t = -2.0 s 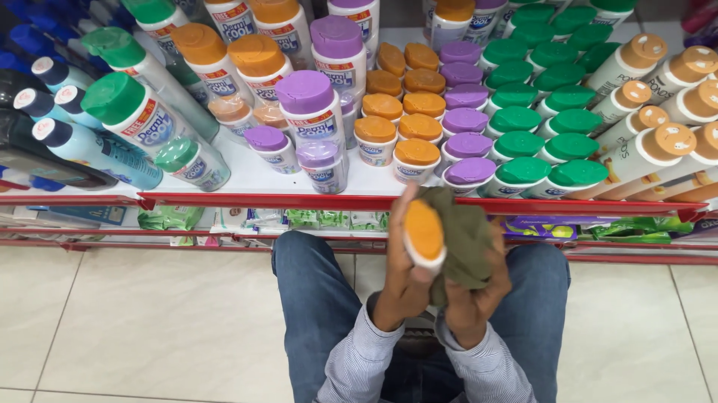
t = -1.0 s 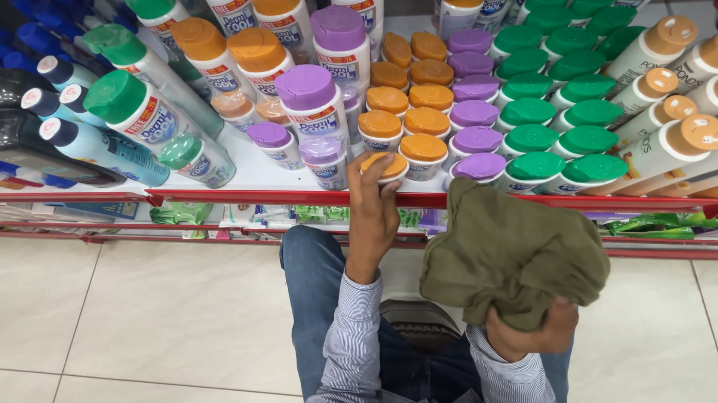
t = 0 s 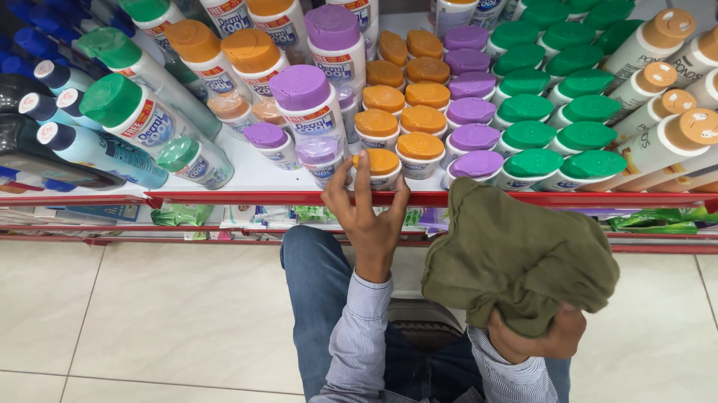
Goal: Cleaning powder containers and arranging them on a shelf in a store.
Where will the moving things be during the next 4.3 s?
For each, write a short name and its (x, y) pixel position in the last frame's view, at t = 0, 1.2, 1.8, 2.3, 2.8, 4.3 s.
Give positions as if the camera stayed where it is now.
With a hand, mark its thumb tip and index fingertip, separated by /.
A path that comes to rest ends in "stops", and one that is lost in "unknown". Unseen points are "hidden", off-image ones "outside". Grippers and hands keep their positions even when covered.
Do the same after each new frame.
olive green cloth: (519, 255) (535, 259) (532, 262) (536, 264) (519, 280) (455, 262)
small orange-capped powder container: (379, 169) hidden (373, 189) stops
small orange-capped powder container: (420, 154) (423, 163) (443, 229) (451, 253) (470, 262) (397, 291)
left hand: (400, 180)/(365, 153) (428, 179)/(422, 138) (453, 273)/(436, 282) (470, 284)/(425, 290) (472, 289)/(445, 244) (421, 312)/(399, 241)
right hand: (569, 361)/(589, 348) (515, 311)/(537, 292) (473, 299)/(499, 294) (501, 286)/(521, 292) (501, 308)/(514, 276) (449, 282)/(462, 249)

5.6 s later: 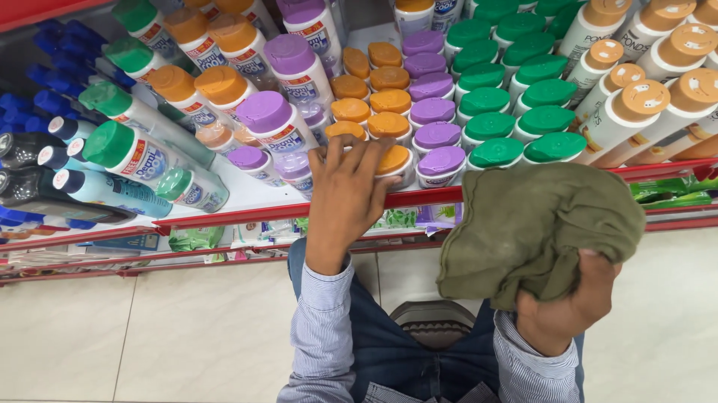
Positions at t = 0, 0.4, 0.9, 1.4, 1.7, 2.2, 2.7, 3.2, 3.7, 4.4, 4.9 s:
olive green cloth: (541, 229) (542, 231) (533, 231) (533, 232) (536, 232) (547, 229) (546, 231) (558, 233) (522, 219) (488, 220) (493, 211)
small orange-capped powder container: (389, 129) (389, 129) (389, 129) (389, 129) (389, 129) (389, 129) (389, 129) (389, 129) (386, 173) (439, 232) (452, 245)
left hand: (397, 178)/(389, 139) (401, 185)/(396, 144) (350, 187)/(344, 153) (331, 186)/(342, 158) (372, 189)/(364, 147) (377, 182)/(392, 144) (372, 147)/(390, 117) (381, 142)/(383, 107) (389, 190)/(366, 154) (452, 260)/(423, 223) (459, 270)/(422, 229)
right hand: (545, 256)/(576, 235) (543, 258)/(576, 234) (536, 260)/(570, 239) (533, 266)/(570, 236) (537, 262)/(573, 235) (561, 257)/(594, 231) (544, 268)/(592, 239) (553, 274)/(606, 246) (546, 247)/(555, 215) (452, 244)/(507, 213) (490, 242)/(522, 229)

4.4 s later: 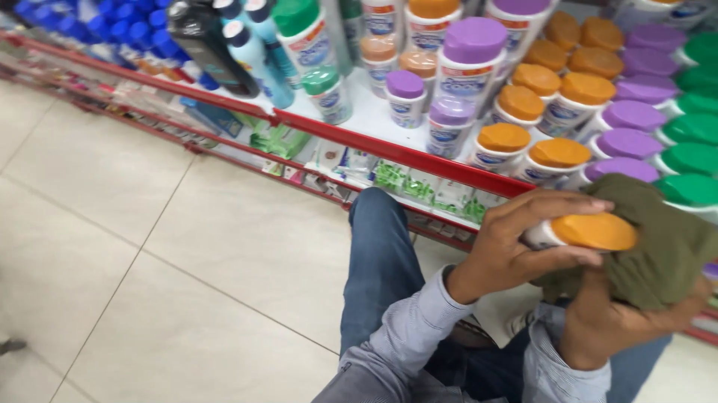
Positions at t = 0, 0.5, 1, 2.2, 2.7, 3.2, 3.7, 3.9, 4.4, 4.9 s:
olive green cloth: (653, 244) (648, 241) (639, 260) (642, 247) (587, 234) (626, 246) (609, 226) (628, 247) outside (712, 301)
small orange-capped powder container: (583, 233) (582, 254) (580, 268) (593, 225) (534, 225) (555, 232) (561, 242) (534, 224) (575, 115) (579, 116)
left hand: (592, 264)/(578, 215) (580, 279)/(564, 222) (561, 267)/(581, 241) (575, 241)/(578, 191) (509, 213)/(517, 187) (551, 244)/(547, 200) (575, 264)/(552, 206) (561, 243)/(522, 198) (579, 136)/(612, 82) (574, 128)/(622, 80)
right hand: (596, 249)/(675, 247) (626, 269)/(675, 272) (625, 266)/(648, 265) (584, 272)/(623, 249) (537, 276)/(567, 254) (579, 276)/(624, 260) (589, 248)/(632, 228) (611, 257)/(665, 248) outside (708, 330)/outside

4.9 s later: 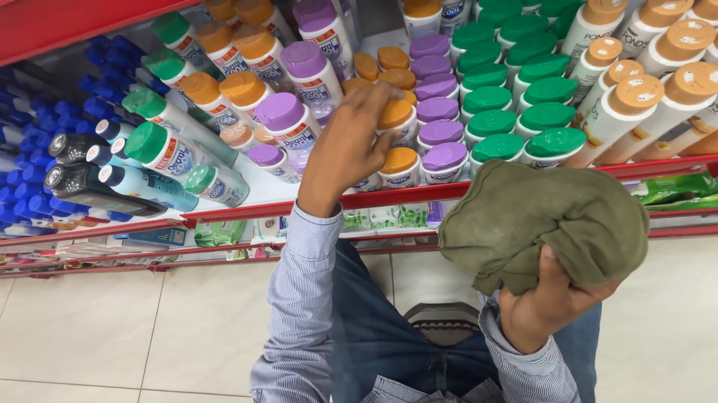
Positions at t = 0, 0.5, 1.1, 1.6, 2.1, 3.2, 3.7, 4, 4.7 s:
olive green cloth: (543, 224) (542, 224) (540, 224) (536, 223) (533, 226) (506, 203) (505, 195) (511, 190) (530, 190)
small orange-capped powder container: (396, 121) (394, 139) stops
small orange-capped powder container: (362, 135) (362, 135) (362, 135) (362, 135) (367, 119) (459, 220) (454, 197) (465, 202) (470, 201)
left hand: (392, 133)/(396, 89) (389, 139)/(401, 116) (389, 118)/(398, 87) (356, 135)/(364, 125) (350, 130)/(357, 120) (478, 236)/(432, 193) (450, 219)/(421, 168) (462, 230)/(439, 176) (475, 236)/(445, 186)
right hand: (547, 250)/(621, 219) (545, 250)/(617, 216) (545, 250)/(618, 219) (540, 249)/(609, 217) (535, 251)/(604, 215) (497, 242)/(528, 204) (485, 233)/(510, 202) (511, 235)/(510, 185) (518, 240)/(524, 195)

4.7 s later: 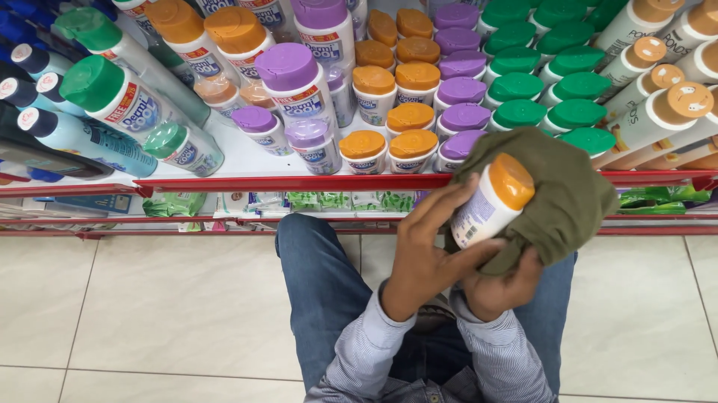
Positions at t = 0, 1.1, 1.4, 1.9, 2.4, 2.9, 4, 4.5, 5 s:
olive green cloth: (552, 193) (536, 199) (506, 204) (519, 234) (544, 243) (548, 244) (556, 249) (558, 252) (547, 225)
small orange-capped powder container: (491, 201) (471, 220) (439, 204) (409, 194) (382, 103) (382, 101) (371, 133) stops
small orange-capped powder container: (374, 93) (374, 93) (374, 93) (374, 93) hidden hidden hidden (375, 76) (446, 189)
left hand: (496, 241)/(469, 183) (477, 259)/(470, 182) (457, 234)/(438, 171) (430, 209)/(376, 166) (365, 116)/(372, 58) (348, 121)/(365, 85) (369, 77)/(373, 73) (353, 82)/(363, 65) (466, 203)/(453, 150)
right hand: (534, 246)/(542, 197) (490, 239)/(555, 208) (482, 229)/(513, 211) (516, 238)/(555, 223) (556, 262)/(603, 254) (554, 254)/(613, 253) (562, 271)/(620, 279) (563, 270)/(616, 273) (521, 257)/(562, 240)

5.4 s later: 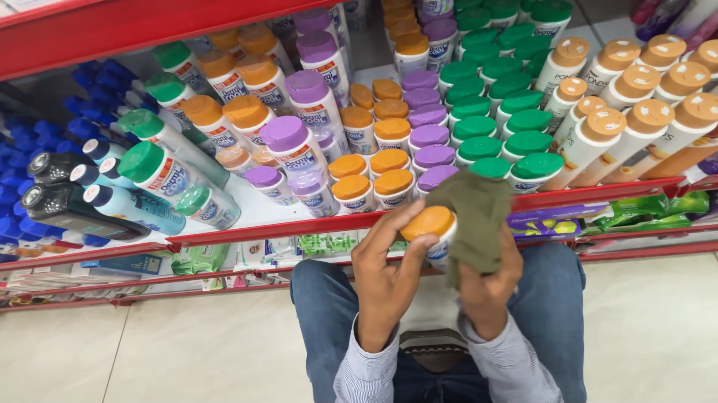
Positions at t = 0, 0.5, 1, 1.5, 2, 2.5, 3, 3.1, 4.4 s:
olive green cloth: (477, 218) (498, 219) (493, 228) (496, 253) (446, 229) (478, 251) (469, 267) (469, 267) (476, 272)
small orange-capped powder container: (432, 234) (456, 221) (448, 223) (454, 242) (404, 265) (397, 236) (346, 127) (347, 121) (364, 138)
left hand: (432, 234)/(417, 203) (467, 257)/(435, 204) (434, 248)/(439, 214) (429, 235)/(445, 227) (427, 286)/(427, 245) (419, 248)/(400, 216) (359, 137)/(332, 96) (361, 129)/(337, 90) (351, 134)/(357, 117)
right hand: (465, 254)/(479, 217) (482, 247)/(494, 218) (469, 266)/(496, 235) (449, 268)/(480, 233) (426, 274)/(447, 246) (450, 277)/(487, 249) (452, 290)/(493, 262) (452, 290)/(494, 262) (464, 286)/(517, 263)

